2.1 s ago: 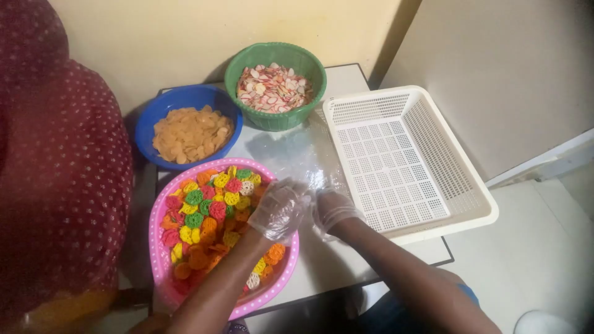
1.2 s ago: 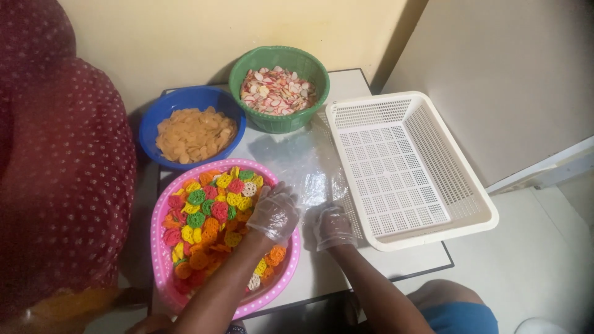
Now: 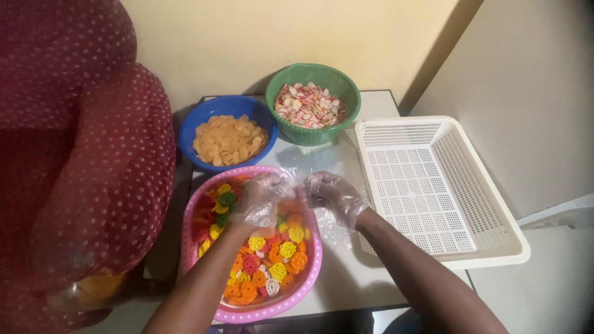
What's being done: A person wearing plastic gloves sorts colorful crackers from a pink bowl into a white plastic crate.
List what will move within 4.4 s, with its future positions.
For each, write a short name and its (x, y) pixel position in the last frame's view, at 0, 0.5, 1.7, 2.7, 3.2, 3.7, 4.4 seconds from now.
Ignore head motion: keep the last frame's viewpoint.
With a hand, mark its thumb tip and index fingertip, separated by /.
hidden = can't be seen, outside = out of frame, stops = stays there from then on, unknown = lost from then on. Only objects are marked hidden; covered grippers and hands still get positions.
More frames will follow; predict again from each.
small clear plastic bag: (295, 192) (280, 194) (271, 187) (267, 186) (238, 181) (232, 180) (231, 181)
left hand: (292, 189)/(286, 188) (262, 185)/(262, 195) (259, 170)/(252, 170) (250, 163)/(248, 166) (211, 168)/(215, 170) (204, 167)/(209, 168) (205, 165)/(210, 168)
right hand: (312, 192)/(309, 185) (286, 190)/(278, 177) (293, 181)/(280, 188) (301, 168)/(289, 178) (284, 199)/(284, 201) (252, 203)/(261, 192) (260, 194)/(265, 191)

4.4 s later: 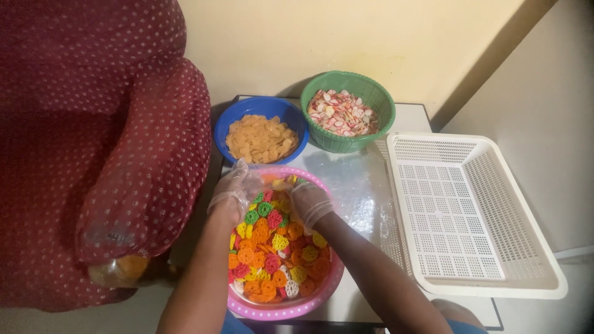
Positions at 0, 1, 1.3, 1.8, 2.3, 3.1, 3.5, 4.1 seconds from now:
small clear plastic bag: (266, 181) (265, 179) (265, 178) (270, 181) (290, 185) (291, 195) (280, 186) (269, 185)
red lattice cracker: hidden hidden hidden (304, 182) (302, 182) (285, 195) (269, 186) (259, 183)
left hand: (242, 164)/(245, 166) (242, 165)/(245, 167) (242, 162)/(245, 168) (241, 163)/(246, 169) (266, 170)/(268, 174) (276, 167)/(278, 171) (257, 165)/(261, 169) (243, 162)/(251, 168)
right hand: (289, 197)/(295, 194) (288, 205)/(297, 203) (284, 206)/(296, 201) (311, 178)/(305, 185) (310, 176)/(302, 178) (303, 189)/(312, 171) (319, 178)/(317, 181) (322, 201)/(323, 203)

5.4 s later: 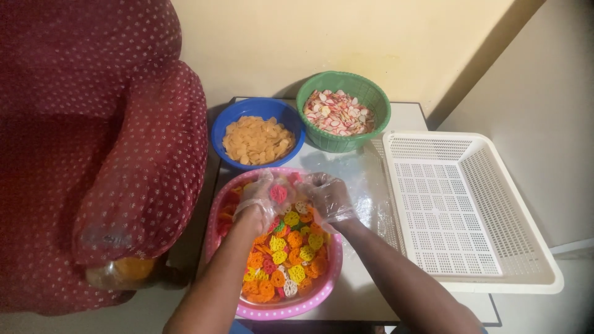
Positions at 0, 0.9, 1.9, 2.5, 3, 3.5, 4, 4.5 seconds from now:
small clear plastic bag: (287, 193) (285, 193) (289, 195) (287, 195) (287, 194) (282, 192) (265, 186) (265, 186)
red lattice cracker: (278, 194) (278, 194) (280, 199) (278, 200) (278, 200) (267, 194) (253, 191) (255, 191)
red lattice cracker: hidden (293, 185) (282, 184) (282, 184) (280, 184) (267, 187) (250, 178) (253, 177)
left hand: (268, 170)/(268, 177) (278, 172)/(279, 176) (280, 171)/(279, 177) (274, 167)/(276, 180) (278, 167)/(269, 181) (271, 167)/(270, 168) (242, 164)/(245, 171) (247, 164)/(247, 170)
right hand: (297, 189)/(297, 193) (300, 185)/(301, 189) (297, 181)/(298, 185) (300, 180)/(300, 187) (303, 178)/(301, 188) (310, 177)/(305, 186) (310, 221)/(319, 212) (310, 209)/(317, 211)

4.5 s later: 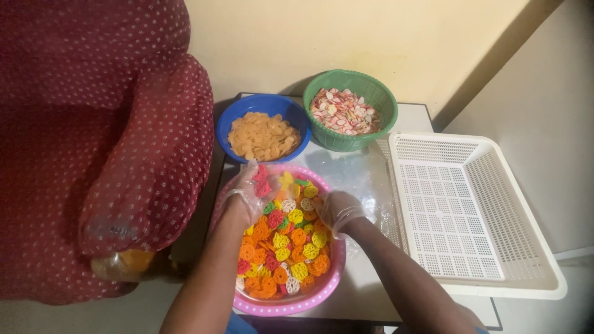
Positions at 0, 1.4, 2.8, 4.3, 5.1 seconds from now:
small clear plastic bag: (272, 183) (286, 187) (292, 190) stops
red lattice cracker: (262, 187) (271, 191) (282, 196) (283, 207) (279, 199)
red lattice cracker: (260, 173) (269, 176) (283, 177) (284, 188) hidden
orange lattice cracker: hidden hidden (291, 187) (283, 200) (278, 192)
left hand: (254, 160)/(254, 167) (260, 163)/(272, 169) (269, 160)/(279, 174) (277, 170)/(290, 180) (284, 171)/(281, 173)
right hand: (315, 208)/(322, 209) (307, 179)/(310, 190) (288, 190)/(286, 188) (302, 199)/(296, 202) (310, 181)/(307, 182)

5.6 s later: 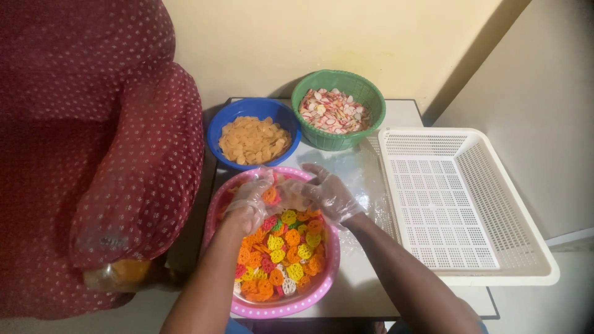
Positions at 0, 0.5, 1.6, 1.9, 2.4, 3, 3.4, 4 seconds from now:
small clear plastic bag: (283, 194) (272, 188) (264, 186) (264, 187) (271, 185) (281, 192) stops
red lattice cracker: hidden (259, 177) (253, 175) (252, 175) (255, 174) (275, 178) (273, 175) (274, 172)
orange lattice cracker: (269, 195) (258, 190) (252, 189) (252, 189) (257, 188) (276, 194) stops
white lattice cracker: (299, 204) (299, 204) hidden hidden (296, 181) (288, 186) (285, 183) (283, 178)
left hand: (274, 173)/(269, 175) (255, 168)/(257, 171) (247, 168)/(243, 173) (248, 167)/(243, 172) (246, 169)/(247, 173) (273, 175)/(266, 176) (277, 177)/(270, 174) (272, 169)/(268, 172)
right hand: (295, 189)/(304, 168) (307, 187)/(304, 187) (300, 210)/(312, 208) (300, 204)/(307, 207) (300, 181)/(293, 187) (298, 186)/(294, 190) (292, 189)/(294, 200) (286, 189)/(290, 193)

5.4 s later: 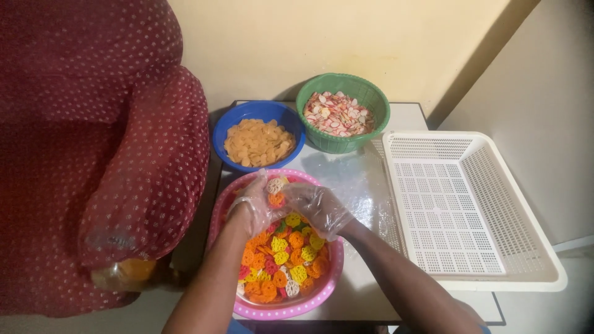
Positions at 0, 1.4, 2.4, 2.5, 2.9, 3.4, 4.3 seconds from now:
small clear plastic bag: (283, 196) (283, 198) (264, 188) (264, 188) (264, 188) (271, 187) (287, 193)
orange lattice cracker: (276, 199) (275, 200) (253, 191) (253, 190) (254, 191) (259, 190) (278, 195)
white lattice cracker: (275, 186) (273, 187) (250, 180) (250, 179) (250, 180) (255, 179) (273, 183)
orange lattice cracker: hidden hidden hidden hidden hidden (306, 181) (296, 190)
left hand: (263, 168)/(273, 182) (281, 177)/(276, 180) (247, 169)/(246, 170) (246, 169)/(246, 172) (246, 168)/(247, 173) (252, 167)/(253, 172) (272, 174)/(271, 177)
right hand: (285, 200)/(277, 198) (298, 191)/(294, 194) (313, 231)/(318, 226) (313, 228)/(318, 226) (308, 228)/(311, 220) (309, 179)/(311, 184) (300, 187)/(305, 191)

